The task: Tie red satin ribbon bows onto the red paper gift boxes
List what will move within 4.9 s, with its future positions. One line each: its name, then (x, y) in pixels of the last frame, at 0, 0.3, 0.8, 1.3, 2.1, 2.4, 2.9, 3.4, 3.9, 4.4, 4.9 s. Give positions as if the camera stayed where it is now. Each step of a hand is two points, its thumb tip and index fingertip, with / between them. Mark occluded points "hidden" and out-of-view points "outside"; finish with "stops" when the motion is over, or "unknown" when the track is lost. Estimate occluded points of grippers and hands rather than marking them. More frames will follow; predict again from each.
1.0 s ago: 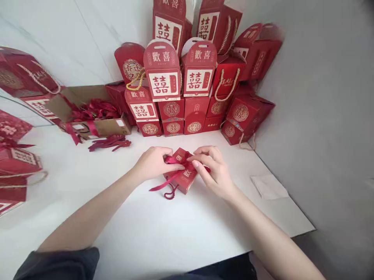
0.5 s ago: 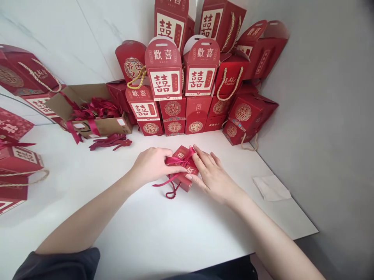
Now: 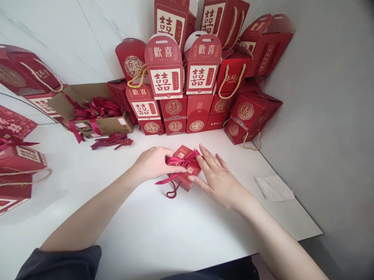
red gift box with white double-happiness panel: (184, 170) (186, 170) (191, 176) (189, 178) (185, 174) (186, 176) (186, 176) (188, 180) (186, 181) (188, 186) (138, 193)
red satin ribbon: (182, 163) (186, 163) (191, 169) (188, 171) (187, 166) (187, 168) (186, 168) (192, 167) (192, 170) (193, 172) (135, 180)
left hand: (187, 170)/(164, 165) (183, 176)/(167, 164) (183, 175)/(169, 171) (187, 181)/(169, 168) (176, 165)/(165, 173) (175, 173)/(163, 175) (171, 173)/(161, 174) (190, 161)/(186, 161) (189, 169)/(187, 167) (198, 190)/(203, 154) unknown
right hand: (191, 178)/(193, 155) (209, 155)/(205, 159) (199, 164)/(205, 174) (196, 164)/(205, 172) (195, 162)/(201, 170) (196, 160)/(203, 169) (204, 152)/(199, 152) (199, 156)/(198, 162) (199, 158)/(201, 167) (213, 145)/(207, 145) (207, 148)/(204, 149)

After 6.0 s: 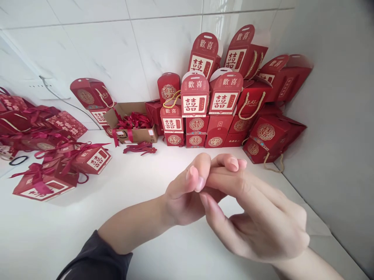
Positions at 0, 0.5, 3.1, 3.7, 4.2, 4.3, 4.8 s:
red gift box with gold emblem: (273, 132) (273, 132) (204, 181) (213, 182) stops
red satin ribbon: hidden hidden hidden (217, 150) (292, 159) (300, 172) (318, 185)
left hand: (196, 176)/(198, 187) (212, 171)/(201, 178) unknown
right hand: (212, 187)/(200, 186) (214, 180)/(206, 179) (196, 179)/(202, 183) (246, 121)/(234, 128) (367, 96)/(352, 90) outside/(372, 85) (335, 115)/(332, 134)

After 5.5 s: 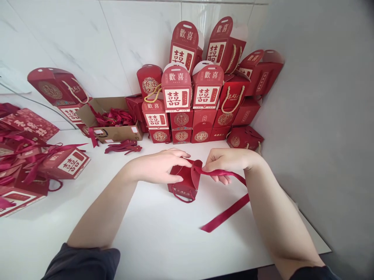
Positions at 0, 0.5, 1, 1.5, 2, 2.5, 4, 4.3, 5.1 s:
red satin ribbon: (237, 177) (235, 177) (226, 182) (218, 181) (207, 177) (207, 177) (190, 172) (193, 177) (183, 172)
left hand: (182, 179)/(194, 169) (191, 170)/(198, 168) (181, 147)/(181, 152) (178, 178)/(174, 160) (175, 168)/(178, 160) (177, 166)/(177, 160) unknown
right hand: (206, 172)/(215, 185) (201, 170)/(211, 184) (195, 150)/(198, 154) (188, 146)/(191, 141) (179, 160)/(181, 156) (182, 162)/(181, 157) (201, 169)/(213, 176) (196, 179)/(212, 178) (205, 164)/(201, 159)

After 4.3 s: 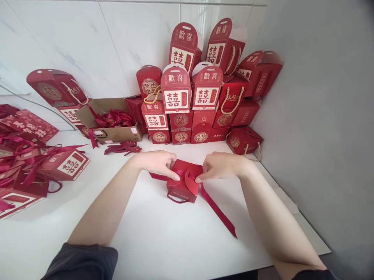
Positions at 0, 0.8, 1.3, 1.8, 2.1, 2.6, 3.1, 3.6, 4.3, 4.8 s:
red satin ribbon: (193, 179) (182, 173) (183, 173) (184, 170) (188, 159) (189, 155) (191, 156) (195, 151) (197, 148) (204, 142)
left hand: (181, 179)/(172, 170) (162, 169)/(159, 167) (145, 161)/(154, 161) (164, 124)/(173, 134) (188, 138)/(190, 145) (192, 143)/(198, 137) (198, 148)/(197, 148) (201, 150)/(198, 153) (200, 150)/(198, 154) (190, 166)/(198, 155)
right hand: (196, 181)/(212, 179) (204, 166)/(200, 160) (216, 151)/(209, 152) (214, 125)/(207, 139) (197, 138)/(193, 152) (190, 143)/(192, 159) (202, 133)/(200, 144) (202, 133)/(201, 138) (207, 127)/(203, 135) (212, 127)/(212, 139)

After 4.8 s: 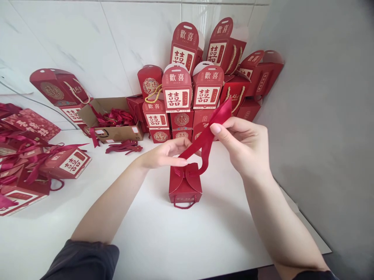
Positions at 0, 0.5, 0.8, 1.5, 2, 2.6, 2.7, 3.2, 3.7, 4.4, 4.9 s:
red gift box with gold emblem: (185, 184) (190, 184) (194, 183) (197, 185) (197, 185) (196, 185) stops
red satin ribbon: (205, 140) (215, 137) (218, 136) (218, 137) (218, 137) (199, 169) (201, 168) (198, 166) (210, 163) (207, 171) (204, 170)
left hand: (191, 164)/(199, 153) (189, 183)/(198, 180) (193, 175)/(197, 174) (198, 181)/(201, 178) (197, 180)/(201, 179) (198, 181)/(196, 180) (198, 181)/(197, 180) (198, 181)/(200, 178) (197, 180)/(199, 179) stops
right hand: (212, 126)/(213, 138) (233, 116)/(229, 131) (239, 110)/(235, 126) (238, 111)/(232, 128) (233, 115)/(232, 132) (210, 158)/(211, 168) (210, 168)/(205, 174) (198, 170)/(196, 170) (228, 151)/(231, 155) (245, 148)/(248, 150) (213, 157)/(205, 154)

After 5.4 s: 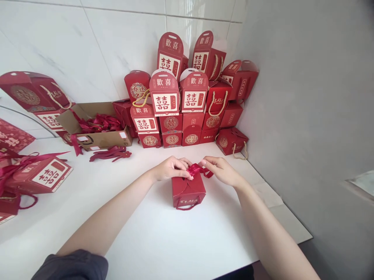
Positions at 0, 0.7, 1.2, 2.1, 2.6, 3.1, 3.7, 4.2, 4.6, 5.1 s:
red satin ribbon: (196, 170) (197, 172) (196, 170) (186, 179) (189, 180) (187, 182) (187, 182) (189, 179) (193, 183) (193, 181)
right hand: (204, 160)/(203, 169) (202, 174)/(204, 177) (185, 183)/(191, 190) (195, 174)/(197, 176) (196, 191)/(200, 192) (196, 181)/(200, 181) (196, 183)/(194, 186) (196, 174)/(195, 170) (196, 175)/(191, 177) (197, 172)/(193, 171)

